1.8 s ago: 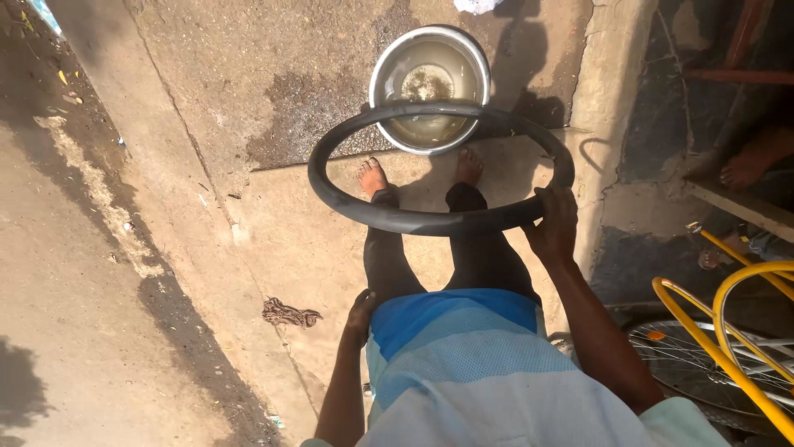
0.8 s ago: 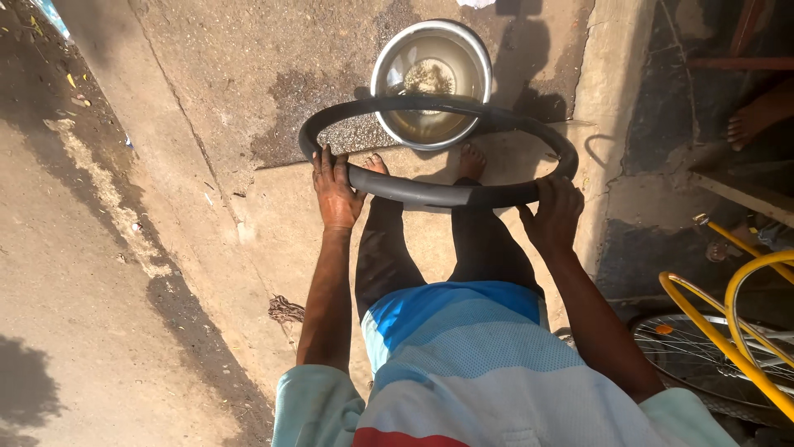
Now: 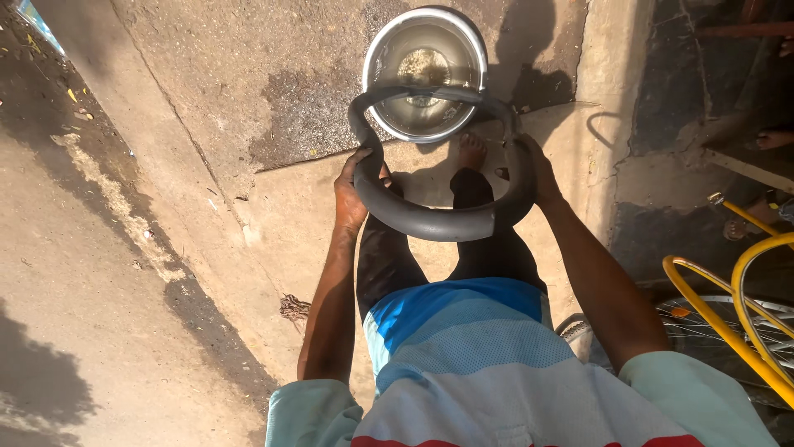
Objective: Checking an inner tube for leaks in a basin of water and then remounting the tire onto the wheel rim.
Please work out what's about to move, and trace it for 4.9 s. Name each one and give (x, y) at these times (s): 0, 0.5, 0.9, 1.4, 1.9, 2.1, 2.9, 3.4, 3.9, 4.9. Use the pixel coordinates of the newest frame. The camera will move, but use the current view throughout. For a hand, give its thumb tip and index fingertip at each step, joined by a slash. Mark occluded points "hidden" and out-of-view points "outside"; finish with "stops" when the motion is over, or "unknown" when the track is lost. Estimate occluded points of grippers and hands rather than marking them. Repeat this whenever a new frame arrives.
black rubber inner tube: (440, 161) (439, 156) (444, 149) (445, 147) (439, 152) (427, 145) (450, 168) (442, 169) (455, 145) (447, 145)
left hand: (393, 183)/(370, 149) (395, 160)/(382, 130) (384, 132)/(372, 109) (360, 134)/(355, 116) (343, 151)/(303, 128) (356, 157)/(329, 132) (396, 169)/(378, 136) (409, 179)/(390, 142) (405, 141)/(384, 111) (338, 139)/(327, 120)
right hand: (520, 149)/(515, 135) (490, 185)/(509, 145) (502, 188)/(526, 147) (519, 185)/(533, 150) (525, 213)/(537, 184) (496, 212)/(509, 180) (515, 163)/(526, 138) (489, 167)/(494, 144) (528, 185)/(547, 153) (555, 200)/(569, 177)

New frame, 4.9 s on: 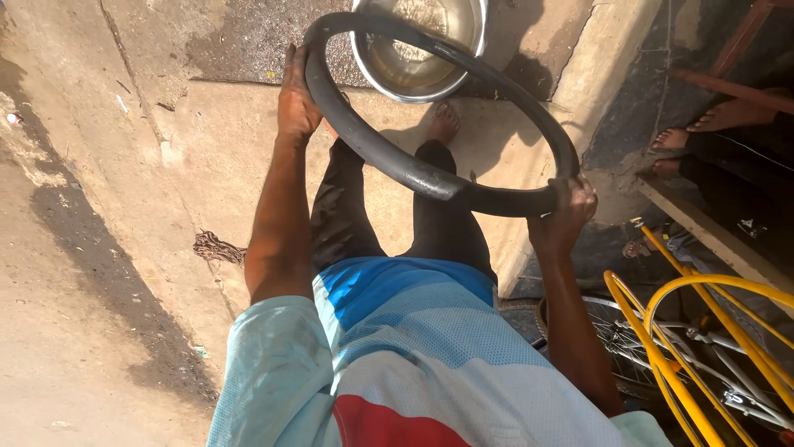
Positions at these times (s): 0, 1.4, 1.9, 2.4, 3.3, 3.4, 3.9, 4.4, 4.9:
black rubber inner tube: (440, 114) (438, 113) (453, 106) (446, 102) (412, 79) (413, 82) (419, 119) (426, 113) (444, 108)
left hand: (315, 72)/(305, 44) (391, 142)/(379, 92) (365, 72)/(370, 62) (359, 45)/(364, 39) (346, 85)/(323, 50) (350, 88)/(326, 51) (382, 146)/(368, 110) (395, 122)/(386, 89) (388, 103)/(370, 72)
right hand: (531, 199)/(552, 181) (486, 142)/(510, 113) (527, 171)/(554, 141) (533, 164)/(551, 142) (533, 150)/(582, 115) (542, 151)/(591, 118) (493, 134)/(500, 107) (485, 145)/(503, 111) (521, 156)/(548, 127)

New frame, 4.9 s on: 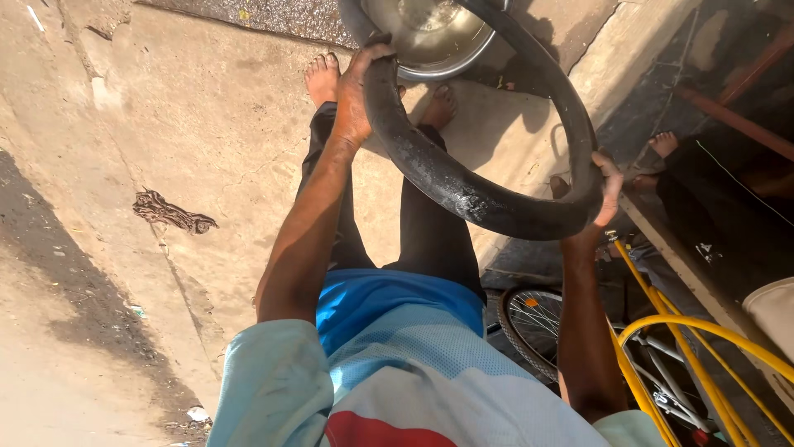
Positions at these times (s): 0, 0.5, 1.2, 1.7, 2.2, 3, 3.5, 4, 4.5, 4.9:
black rubber inner tube: (474, 112) (495, 109) (516, 108) (509, 106) (526, 103) (524, 113) (545, 129) (570, 249) (500, 157) (471, 344)
left hand: (404, 91)/(390, 49) (396, 53)/(393, 24) (391, 47)/(393, 24) (387, 46)/(385, 37) (390, 49)/(399, 31) (386, 51)/(388, 44) (443, 44)/outside (586, 284)/(651, 262) (498, 213)/(528, 193) (489, 416)/(509, 415)
right hand: (551, 184)/(591, 158) (570, 205)/(597, 188) (523, 203)/(542, 186) (498, 200)/(520, 178) (497, 192)/(519, 174) (511, 202)/(532, 184) (678, 287)/(742, 289) (623, 422)/(661, 437) (456, 369)/(473, 358) (433, 399)/(436, 387)

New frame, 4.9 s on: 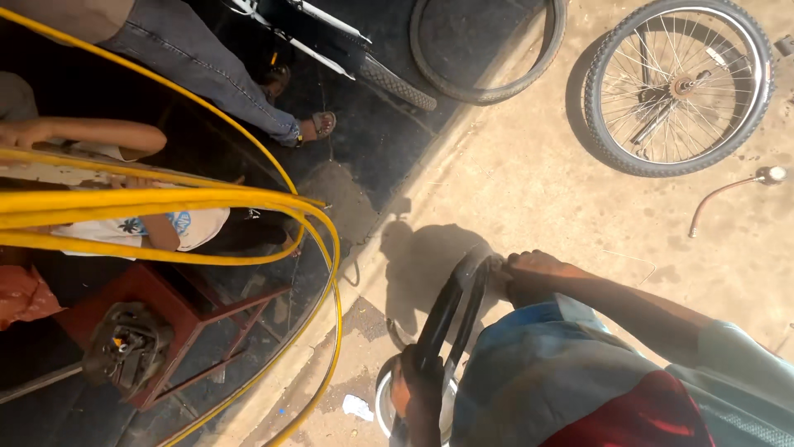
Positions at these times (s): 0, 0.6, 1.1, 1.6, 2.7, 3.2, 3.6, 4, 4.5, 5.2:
black rubber inner tube: (444, 338) (472, 83) (475, 86) (524, 71) (665, 37) (710, 108) stops
left hand: (438, 360)/(418, 348) (439, 201)/(412, 187) (427, 133)/(415, 119) (506, 43)/(489, 31) outside (480, 105)/(472, 110) (461, 98)/(455, 107) (487, 10)/(482, 16) outside outside
right hand: (512, 293)/(507, 277) (491, 205)/(480, 177) (503, 145)/(502, 127) (572, 129)/(565, 119) (688, 24)/(736, 6) (651, 113)/(666, 116) (658, 51)/(672, 54) (672, 43)/(683, 50) outside outside

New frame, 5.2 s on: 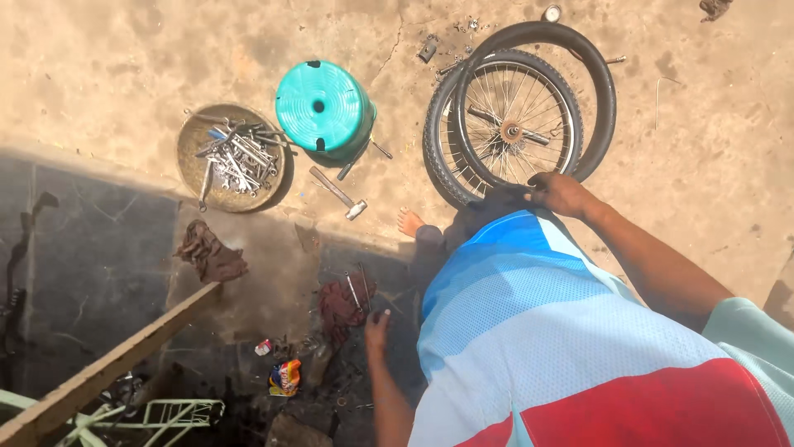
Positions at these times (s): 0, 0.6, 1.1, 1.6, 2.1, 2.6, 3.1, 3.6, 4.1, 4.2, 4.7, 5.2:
black rubber inner tube: (533, 109) (533, 109) (533, 109) (533, 109) (533, 109) (533, 109) (533, 109) (533, 109) (533, 109) (518, 123) (523, 117) (484, 104)
left hand: (389, 310)/(385, 306) (385, 195)/(381, 193) (390, 142)/(382, 143) (370, 102)/(369, 109) (402, 178)/(408, 176) (345, 144)/(366, 151) (352, 145)/(365, 155) (348, 140)/(354, 153) (455, 130)/(450, 130) (462, 118)/(458, 125) (491, 95)/(491, 94) (467, 95)/(485, 87)
right hand: (527, 201)/(532, 187) (512, 221)/(510, 226) (462, 258)/(463, 260) (436, 243)/(431, 252) (387, 222)/(377, 217) (443, 207)/(447, 212) (438, 212)/(444, 221) (421, 185)/(430, 194) (405, 168)/(418, 174) (403, 168)/(416, 175) (398, 173)/(410, 179) (393, 170)/(405, 179)

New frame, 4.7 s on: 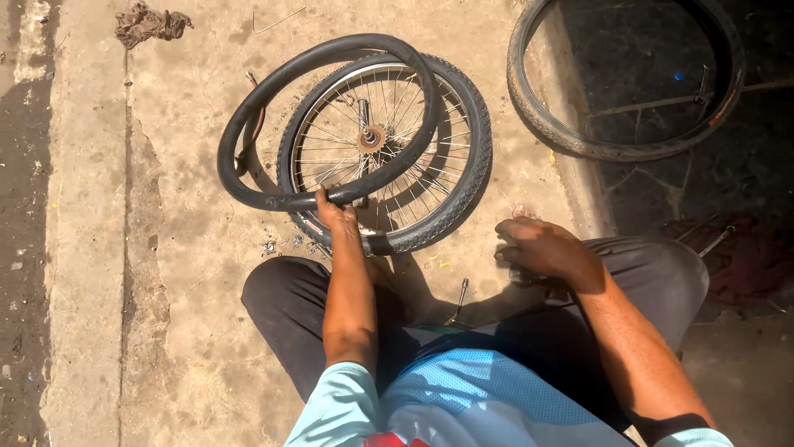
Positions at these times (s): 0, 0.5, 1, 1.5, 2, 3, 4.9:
black rubber inner tube: (329, 122) (325, 137) (401, 200) (399, 199) (403, 197) (405, 196) (331, 208)
left hand: (318, 184)/(318, 186) (316, 154)/(290, 134) (378, 171)/(363, 105) (381, 152)/(368, 94) (399, 145)/(387, 94) (400, 154)/(387, 111) (245, 177)/(248, 167)
right hand: (502, 256)/(499, 231) (503, 265)/(504, 240) (425, 273)/(417, 254) (420, 273)/(430, 268) (438, 275)/(432, 275) (427, 280)/(421, 274) (506, 228)/(504, 226)

